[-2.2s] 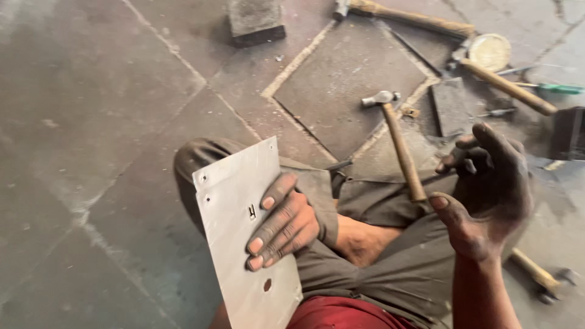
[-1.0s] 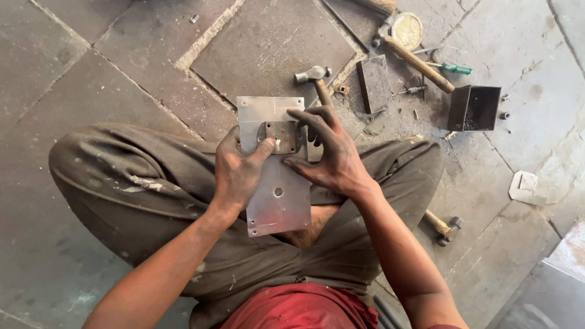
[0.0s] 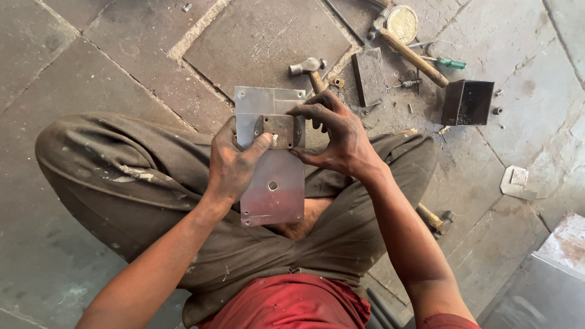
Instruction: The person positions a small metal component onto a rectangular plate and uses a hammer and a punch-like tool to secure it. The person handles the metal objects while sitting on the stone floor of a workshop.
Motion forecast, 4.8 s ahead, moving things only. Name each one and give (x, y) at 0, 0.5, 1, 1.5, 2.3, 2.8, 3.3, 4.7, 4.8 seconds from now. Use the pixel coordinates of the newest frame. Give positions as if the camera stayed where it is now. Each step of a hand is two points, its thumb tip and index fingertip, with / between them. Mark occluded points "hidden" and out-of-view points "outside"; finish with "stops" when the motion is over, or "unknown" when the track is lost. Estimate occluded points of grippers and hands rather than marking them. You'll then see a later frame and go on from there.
rectangular metal plate: (271, 157) (267, 157) (197, 239) (269, 169) (265, 149) (264, 149) (266, 151) (264, 142) (262, 142)
small metal lock component: (279, 132) (271, 130) (267, 129) (262, 129) (274, 125) (269, 121) (273, 124) (269, 120) (266, 119)
left hand: (268, 138)/(263, 133) (262, 135)/(258, 126) (205, 190)/(243, 184) (225, 134)/(236, 118) (260, 132)/(257, 119) (257, 128)/(255, 121) (261, 130)/(258, 125) (258, 127)/(254, 120) (254, 127)/(250, 118)
right hand: (295, 154)/(291, 113) (339, 133)/(354, 98) (342, 122)/(354, 103) (352, 132)/(366, 111) (289, 148)/(284, 101) (292, 151)/(298, 82) (281, 150)/(279, 93) (411, 64)/(424, 46) (404, 79)/(414, 57)

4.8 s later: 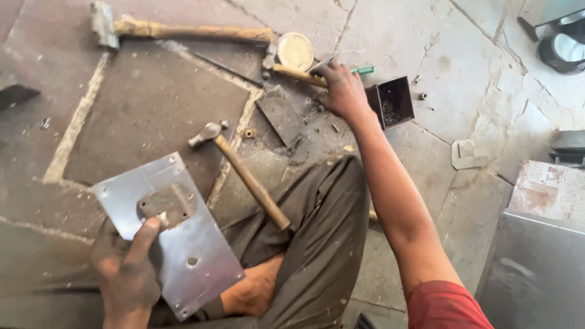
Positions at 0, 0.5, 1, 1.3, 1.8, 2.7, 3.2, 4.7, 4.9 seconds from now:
rectangular metal plate: (170, 234) (177, 211) (171, 212) (167, 219) (153, 241) (137, 280) (136, 281) (129, 278) (123, 278)
small metal lock component: (166, 206) (165, 194) (165, 196) (177, 189) (166, 197) (140, 241) (136, 240) (151, 226) (148, 225)
thin scribing tool: hidden (308, 63) (315, 52) (325, 45) (306, 97) (184, 205) (183, 203) (223, 178) (307, 92)
left hand: (153, 223)/(148, 212) (151, 210)/(142, 198) (152, 211)/(142, 199) (161, 203)/(158, 192) (159, 208)/(157, 199) (166, 236)/(142, 221) (165, 236)/(141, 223) (149, 236)/(143, 215) (148, 238)/(141, 215)
right hand: (314, 96)/(316, 73) (309, 58)/(306, 55) (303, 48)/(302, 48) (307, 41)/(307, 37) (294, 108)/(294, 105) (154, 236)/(128, 241) (166, 235)/(133, 243) (217, 195)/(205, 199) (307, 100)/(297, 102)

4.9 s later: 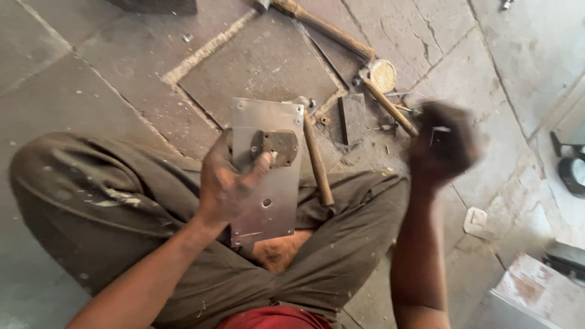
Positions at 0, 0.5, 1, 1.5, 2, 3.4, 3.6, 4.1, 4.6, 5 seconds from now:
rectangular metal plate: (266, 172) (272, 173) (229, 115) (247, 98) (254, 100) stops
small metal lock component: (275, 148) (275, 153) (334, 140) (330, 148) (327, 155) stops
ball-peen hammer: (314, 154) (314, 154) (314, 154) (323, 149) (428, 133) (448, 92) (291, 92) (368, 95) (549, 125) (330, 107)
short thick metal punch: hidden hidden hidden (245, 174) (248, 172) (234, 65) (226, 56) (265, 61) (270, 63) (252, 62)
left hand: (270, 158)/(259, 142) (276, 161)/(260, 141) (183, 80)/(191, 91) (210, 56)/(212, 71) (236, 169)/(236, 165) (242, 71)/(239, 62) (236, 61)/(234, 49) (268, 76)/(263, 61) (271, 76)/(269, 65) (260, 71)/(253, 63)
right hand: (428, 109)/(426, 106) (284, 181)/(281, 134) (323, 146)/(336, 126) (307, 146)/(301, 151) (354, 138)/(358, 126) (357, 97)/(354, 103) (294, 130)/(307, 118) (337, 140)/(348, 143) (462, 120)/(474, 124) (310, 145)/(321, 137)

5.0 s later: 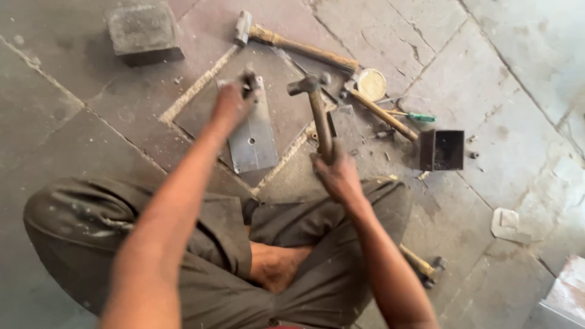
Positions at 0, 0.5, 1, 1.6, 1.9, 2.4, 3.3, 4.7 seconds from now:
rectangular metal plate: (249, 125) (243, 117) (245, 106) (237, 114) (240, 113) (243, 109) (253, 92) (253, 92)
ball-peen hammer: (319, 117) (288, 179) (284, 178) (279, 113) (275, 109) (285, 133) (316, 179) (316, 179)
short thick metal punch: (249, 84) (217, 172) stops
long thin metal punch: hidden hidden hidden hidden hidden hidden (242, 187) (251, 96)
left hand: (259, 91)/(252, 84) (245, 127)/(223, 122) (229, 111)/(217, 98) (254, 135)/(241, 79) (257, 135)/(244, 85) (261, 130)/(248, 77) (234, 191)/(231, 192) (240, 115)/(246, 105)
right hand: (312, 154)/(323, 145) (276, 196)/(282, 201) (274, 198)/(280, 198) (286, 143)/(290, 110) (284, 137)/(286, 105) (294, 164)/(296, 141) (341, 101)/(342, 90) (301, 69)/(310, 55)

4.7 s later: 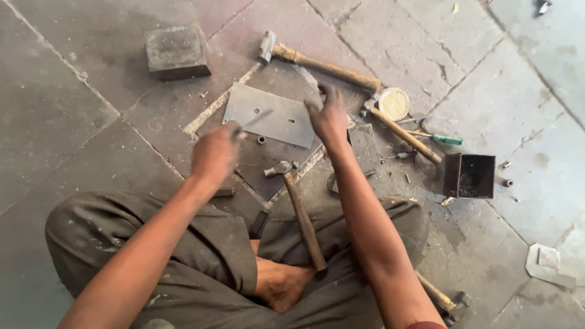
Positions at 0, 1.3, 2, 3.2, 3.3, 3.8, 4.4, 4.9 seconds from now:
rectangular metal plate: (270, 116) (270, 116) (270, 116) (279, 104) (294, 120) (281, 123) (276, 121) (276, 121)
ball-peen hammer: (299, 210) (298, 201) (290, 121) (295, 224) (295, 224) (295, 224) (295, 224) (349, 134)
long thin metal punch: (253, 122) (254, 115) (262, 127) (269, 135) (262, 128) (219, 96) (255, 121) (261, 121)
left hand: (242, 139)/(248, 130) (264, 128)/(260, 128) (262, 138)/(264, 125) (260, 135)/(270, 134) (264, 136)/(268, 133) (235, 100)/(237, 102) (263, 134)/(261, 129) (263, 131)/(264, 126)
right hand: (303, 97)/(312, 84) (290, 191)/(307, 180) (312, 147)/(319, 144) (321, 178)/(324, 166) (337, 130)/(347, 117) (316, 126)/(317, 122) (323, 143)/(331, 144) (346, 179)/(350, 183)

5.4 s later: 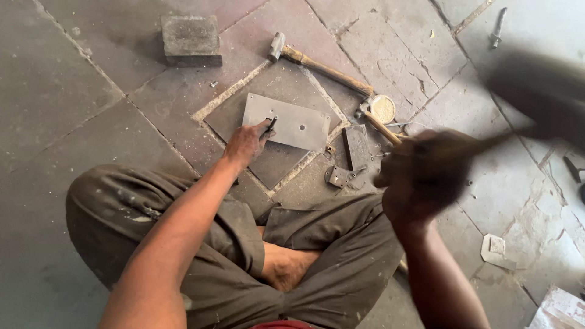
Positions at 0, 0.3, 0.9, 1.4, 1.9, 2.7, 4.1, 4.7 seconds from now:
rectangular metal plate: (286, 122) (286, 122) (284, 117) (299, 110) (270, 120) (268, 123) (268, 123) (268, 116)
ball-peen hammer: (494, 137) (306, 169) (300, 218) (300, 218) (300, 218) (294, 205) (291, 206) (288, 234)
long thin metal punch: (271, 126) (268, 127) (240, 128) (238, 117) (247, 95) (268, 112) (271, 112) (269, 101)
left hand: (275, 135)/(273, 127) (273, 137)/(272, 127) (255, 134)/(252, 138) (249, 124)/(247, 129) (262, 103)/(258, 109) (275, 123)/(271, 116) (274, 124)/(273, 118) (272, 118)/(269, 114)
right hand: (377, 145)/(381, 152) (311, 198)/(317, 192) (302, 132)/(307, 99) (317, 132)/(316, 129) (287, 138)/(284, 136) (292, 219)/(300, 197) (287, 217)/(293, 191) (292, 152)/(290, 151)

